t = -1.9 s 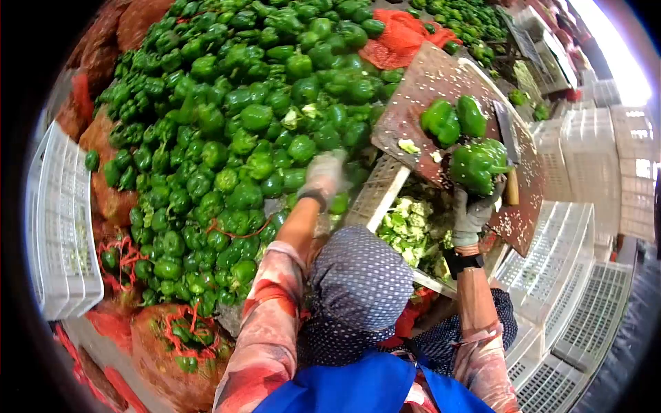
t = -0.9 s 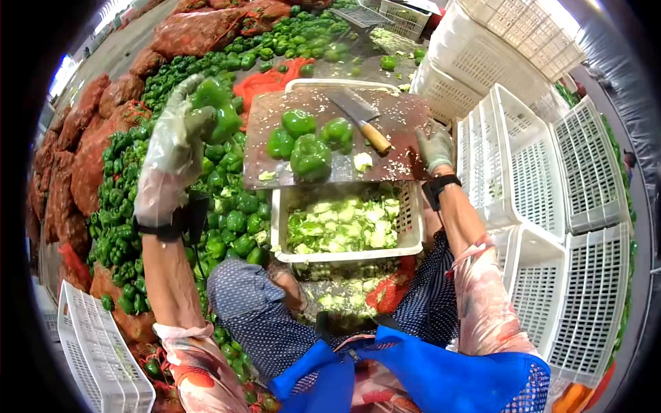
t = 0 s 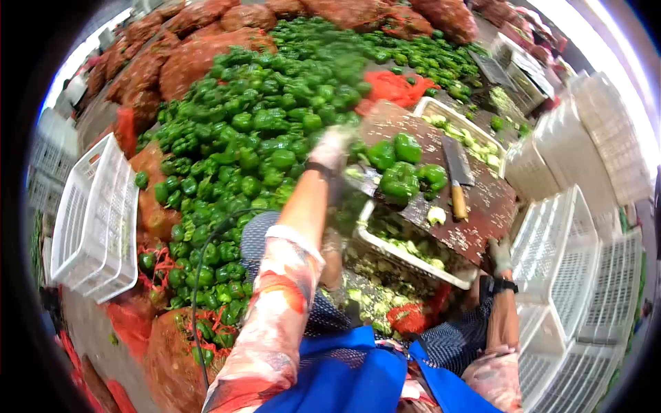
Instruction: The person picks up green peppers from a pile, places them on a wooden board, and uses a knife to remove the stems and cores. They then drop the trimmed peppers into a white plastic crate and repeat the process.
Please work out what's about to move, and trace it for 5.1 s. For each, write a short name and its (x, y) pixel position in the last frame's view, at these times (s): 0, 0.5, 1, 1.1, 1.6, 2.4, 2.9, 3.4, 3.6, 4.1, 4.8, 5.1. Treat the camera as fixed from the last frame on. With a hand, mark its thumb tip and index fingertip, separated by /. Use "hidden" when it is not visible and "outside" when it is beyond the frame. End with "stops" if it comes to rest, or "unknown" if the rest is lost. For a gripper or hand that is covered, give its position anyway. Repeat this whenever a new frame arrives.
cleaver with wooden handle: (458, 173) (455, 170) (474, 237) (459, 236) (489, 238) (477, 231) (498, 220) (489, 215) (464, 222) (483, 211) (450, 193) (421, 208)
long-stemmed green pepper: (396, 146) (387, 175) (410, 216) (411, 215) (446, 216) (451, 221) (450, 222) (453, 222) (453, 221) (472, 220) stops
left hand: (356, 133)/(357, 132) (393, 171)/(387, 145) (417, 222)/(416, 193) (417, 216)/(415, 186) (458, 224)/(456, 197) (457, 210)/(455, 200) (447, 221)/(445, 218) (452, 224)/(450, 220) (452, 228)/(451, 224) (467, 207)/(466, 201) (405, 190)/(404, 175) (407, 195)/(405, 180)
right hand: (491, 235)/(501, 229) (456, 205)/(468, 192) (504, 273)/(485, 267) (483, 281)/(468, 275) (503, 283)/(498, 268) (474, 276)/(485, 262) (487, 278)/(495, 272) (482, 278)/(499, 259) (469, 265)/(480, 248) (489, 264)/(504, 243) (462, 263)/(479, 235) (431, 245)/(438, 225)

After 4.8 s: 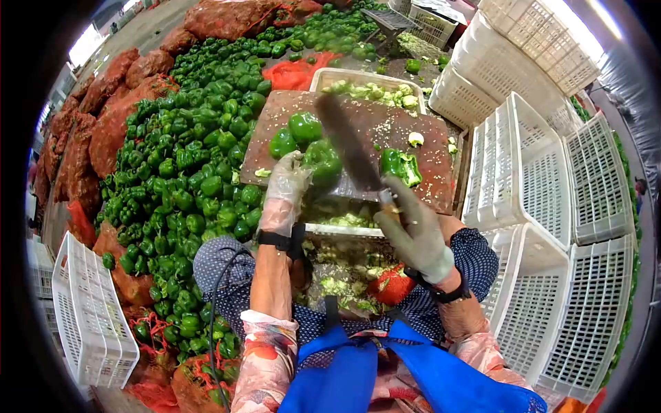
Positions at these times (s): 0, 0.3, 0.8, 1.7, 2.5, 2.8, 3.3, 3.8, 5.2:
cleaver with wooden handle: (353, 150) (343, 176) (392, 143) (365, 173) (367, 176) (320, 159) (299, 151) (320, 145) (312, 144)
round green pepper: (305, 127) (305, 127) (305, 127) (327, 117) (346, 96) stops
large green pepper: (321, 163) (324, 162) (361, 156) (372, 154) stops
smooth green pepper: hidden hidden hidden hidden hidden hidden hidden (196, 227) (313, 113)
left hand: (311, 166)/(306, 153) (314, 170)/(309, 157) (353, 154)/(350, 144) (318, 121)/(319, 98) (298, 94)/(298, 90) (170, 79)/(171, 77) (102, 245)/(104, 239) (189, 221)/(188, 221) (272, 140)/(272, 124)
right hand: (380, 217)/(389, 180) (358, 210)/(360, 187) (401, 187)/(412, 165) (389, 211)/(390, 189) (390, 211)/(390, 194) (347, 196)/(348, 171) (319, 173)/(323, 155) (335, 169)/(342, 154) (328, 179)/(336, 156)

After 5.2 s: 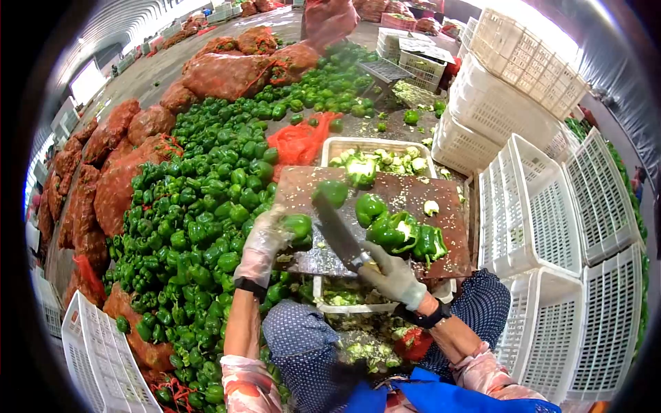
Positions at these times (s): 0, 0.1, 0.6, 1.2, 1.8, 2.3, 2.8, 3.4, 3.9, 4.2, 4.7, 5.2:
cleaver with wooden handle: (340, 235) (334, 245) (337, 243) (330, 250) (326, 246) (343, 234) (344, 236) (337, 236) (330, 256) (313, 243) (323, 248) (330, 246)
plump green pepper: (296, 229) (293, 232) (313, 239) (317, 235) (347, 207) stops
glossy green pepper: hidden hidden hidden hidden hidden (216, 250) (247, 211) (309, 242) (308, 242) (323, 237) (335, 219) (335, 219)
left hand: (297, 230)/(295, 213) (291, 233)/(288, 218) (295, 246)/(293, 230) (300, 251)/(296, 243) (237, 282)/(237, 280) (239, 266)/(225, 252) (252, 229)/(237, 196) (307, 253)/(299, 234) (304, 254)/(295, 238) (297, 249)/(291, 240) (204, 281)/(199, 278) (205, 270)/(196, 265)
right hand: (361, 271)/(364, 244) (358, 279)/(359, 249) (365, 279)/(365, 250) (354, 278)/(352, 252) (352, 274)/(352, 253) (366, 267)/(367, 243) (365, 267)/(367, 242) (367, 281)/(368, 249) (357, 278)/(354, 253) (349, 280)/(343, 253) (352, 276)/(344, 253) (356, 274)/(349, 252)

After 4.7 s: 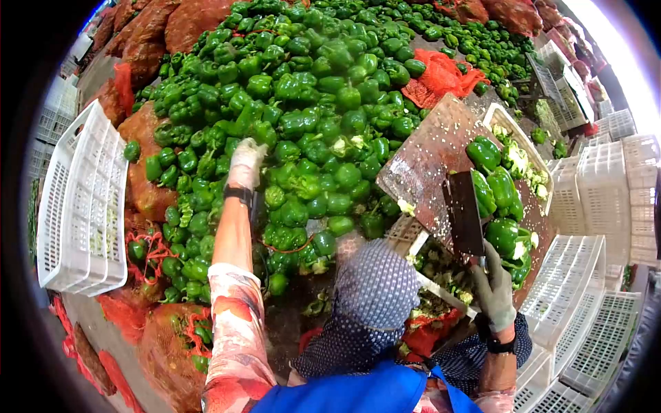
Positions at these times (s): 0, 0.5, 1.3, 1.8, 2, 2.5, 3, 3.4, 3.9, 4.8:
cleaver with wooden handle: (467, 218) (468, 218) (493, 232) (459, 225) (466, 221) (445, 213) (447, 218) (458, 218) (466, 239) (453, 212)
long green pepper: (260, 134) (271, 134) (452, 209) (443, 202) (446, 197) (452, 197) (457, 196) stops
bright green pepper: hidden hidden hidden hidden hidden hidden (201, 244) (242, 233) (443, 198) (426, 183)
left hand: (267, 147)/(262, 141) (282, 138)/(271, 124) (439, 202)/(451, 174) (430, 205)/(434, 189) (430, 198)/(426, 186) (267, 228)/(259, 217) (207, 237)/(202, 233) (240, 234)/(226, 207) (423, 210)/(437, 164) (407, 188)/(408, 168)
right hand: (478, 269)/(485, 240) (478, 268)/(484, 240) (487, 290)/(502, 260) (466, 272)/(478, 245) (474, 268)/(483, 242) (463, 259)/(467, 233) (465, 262)/(469, 235) (466, 270)/(475, 239) (470, 288)/(478, 260) (467, 260)/(474, 232)

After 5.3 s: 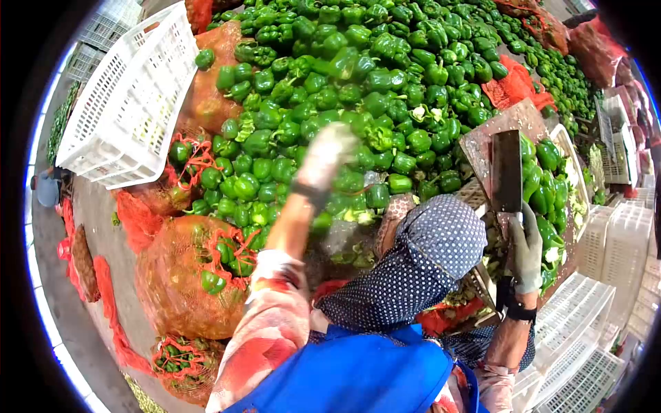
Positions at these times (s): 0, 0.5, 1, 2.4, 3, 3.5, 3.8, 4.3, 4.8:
cleaver with wooden handle: (506, 178) (509, 174) (511, 173) (539, 208) (524, 186) (582, 220) (587, 284) (541, 292) (551, 281)
small round green pepper: hidden (264, 137) hidden (488, 157) (484, 149) (485, 148) (486, 149) (493, 155) (500, 151)
left hand: (357, 138)/(352, 126) (277, 140)/(270, 133) (273, 139)/(271, 141) (486, 173)/(484, 170) (479, 172)/(478, 174) (467, 183)/(473, 168) (470, 173)/(472, 166) (493, 193)/(491, 190) (488, 198)/(489, 195)
right hand: (514, 218)/(516, 203) (517, 210)/(521, 196) (516, 214)/(525, 195) (527, 254)/(540, 231) (518, 224)/(530, 204) (562, 262)/(574, 246) (574, 302)/(580, 296) (536, 332)/(545, 313) (545, 322)/(552, 306)

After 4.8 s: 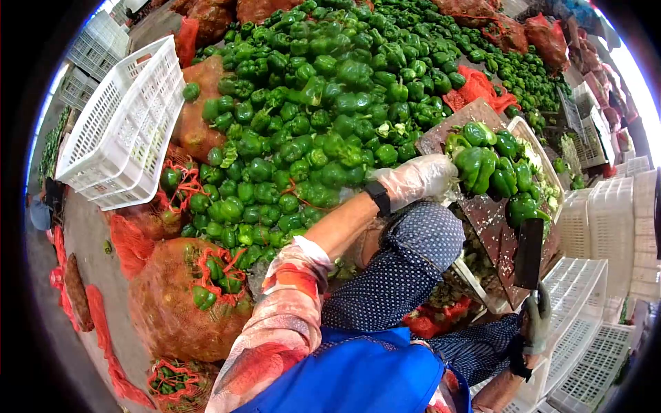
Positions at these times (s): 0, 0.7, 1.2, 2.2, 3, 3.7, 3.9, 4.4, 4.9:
cleaver with wooden handle: (529, 258) (519, 224) (520, 227) (519, 221) (521, 242) (535, 255) (531, 253) (508, 248) (556, 267)
round green pepper: hidden hidden (233, 206) (244, 180) (454, 129) (503, 224) (500, 221) (500, 219) (495, 219)
left hand: (445, 186)/(447, 184) (335, 168)/(334, 157) (236, 213)/(236, 202) (250, 193)/(247, 177) (453, 154)/(444, 87) (502, 225)/(506, 205) (494, 230)/(501, 209) (490, 227)/(493, 207) (484, 224)/(487, 199)
right hand: (531, 298)/(535, 282) (517, 264)/(522, 253) (520, 266)/(526, 253) (515, 266)/(525, 250) (520, 271)/(525, 258) (522, 289)/(527, 270) (517, 287)/(527, 270) (497, 282)/(503, 268) (550, 277)/(560, 269)

